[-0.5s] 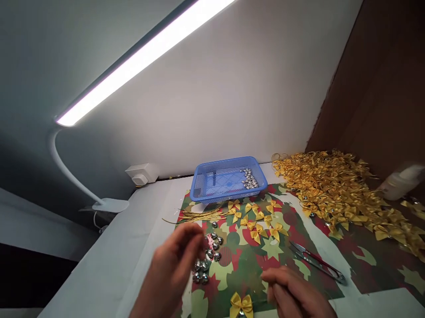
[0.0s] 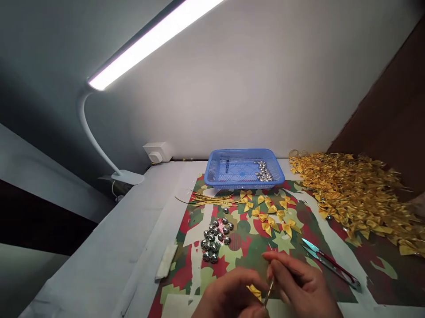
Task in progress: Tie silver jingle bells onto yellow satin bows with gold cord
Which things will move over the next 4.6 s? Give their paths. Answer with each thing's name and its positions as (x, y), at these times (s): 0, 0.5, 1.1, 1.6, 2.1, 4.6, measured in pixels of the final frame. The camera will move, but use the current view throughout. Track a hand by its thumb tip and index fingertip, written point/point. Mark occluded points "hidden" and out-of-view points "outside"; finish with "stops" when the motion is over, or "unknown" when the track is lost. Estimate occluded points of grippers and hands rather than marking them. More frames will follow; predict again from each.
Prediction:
piece of gold cord: (268, 292) (269, 296) (274, 300) (276, 288) (273, 299) (260, 315)
sewing needle with thin thread: (272, 250) (270, 246) (271, 252) (275, 257) (280, 262) hidden
right hand: (272, 257)/(262, 255) (280, 276)/(266, 247) (277, 280)/(263, 260) (293, 262)/(286, 257) (281, 276)/(272, 274) (273, 308)/outside

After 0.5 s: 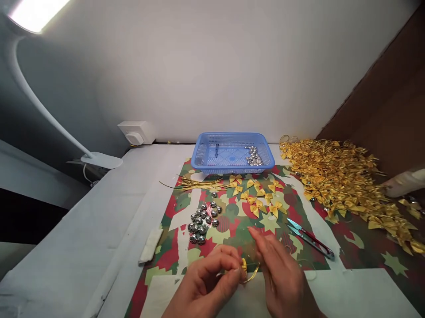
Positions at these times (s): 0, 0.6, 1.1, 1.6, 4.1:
piece of gold cord: (252, 276) (257, 278) (259, 268) (256, 278) (243, 293)
sewing needle with thin thread: (256, 229) (256, 235) (260, 239) (265, 243) hidden
left hand: (242, 267)/(243, 285) (251, 265)/(245, 276) (230, 257)/(228, 273) (243, 263)/(234, 267) (250, 298)/(250, 289)
right hand: (263, 256)/(251, 230) (260, 260)/(248, 243) (277, 243)/(270, 239) (265, 257)/(256, 255) (256, 285)/(260, 300)

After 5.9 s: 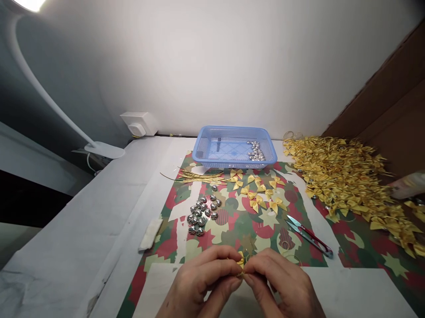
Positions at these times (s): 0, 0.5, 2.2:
yellow satin bow with silver bell: (240, 260) (240, 260) (231, 259)
right hand: (252, 272)/(247, 281) (252, 271)/(248, 281) (245, 257)/(241, 264)

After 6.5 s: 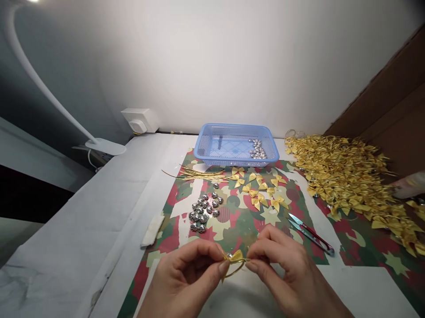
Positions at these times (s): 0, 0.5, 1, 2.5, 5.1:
yellow satin bow with silver bell: (234, 257) (224, 244) (228, 242) (232, 246) (198, 218)
piece of gold cord: (236, 267) (226, 259) (224, 260) (225, 266) hidden
sewing needle with thin thread: (246, 261) (229, 275) hidden (238, 253) hidden
left hand: (232, 259)/(226, 265) (224, 245)/(214, 248) (226, 244)/(216, 241) (232, 249)/(223, 246) (189, 231)/(194, 234)
right hand: (257, 259)/(252, 271) (237, 287)/(232, 307) unknown

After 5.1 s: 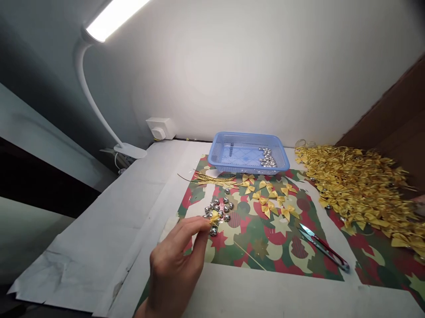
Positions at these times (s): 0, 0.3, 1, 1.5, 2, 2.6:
yellow satin bow with silver bell: (214, 218) (245, 248) (240, 247) (243, 240) (235, 237) (239, 234)
piece of gold cord: hidden (246, 266) (239, 258) (238, 253) (238, 248) (238, 241)
sewing needle with thin thread: hidden (278, 283) (244, 258) (243, 255) (256, 255) (236, 245)
left hand: (205, 229)/(211, 232) (240, 246)/(231, 251) (234, 249)/(227, 252) (232, 258)/(246, 264) (228, 241)/(223, 248) (230, 240)/(224, 246)

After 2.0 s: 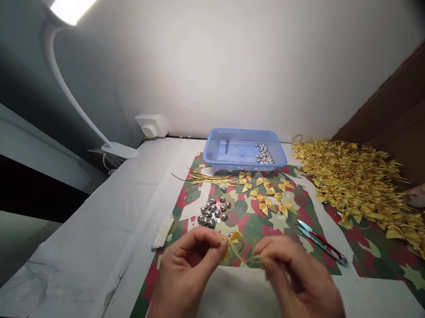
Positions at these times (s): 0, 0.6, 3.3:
yellow satin bow with silver bell: (232, 240) (236, 236) (233, 252)
piece of gold cord: (236, 251) (235, 243) (238, 271)
sewing needle with thin thread: (254, 259) (234, 249) (253, 273)
left hand: (225, 244)/(220, 253) (227, 243)/(220, 250) (224, 254)/(214, 263)
right hand: (270, 252)/(266, 262) (243, 250)/(236, 257) (260, 267)/(254, 265)

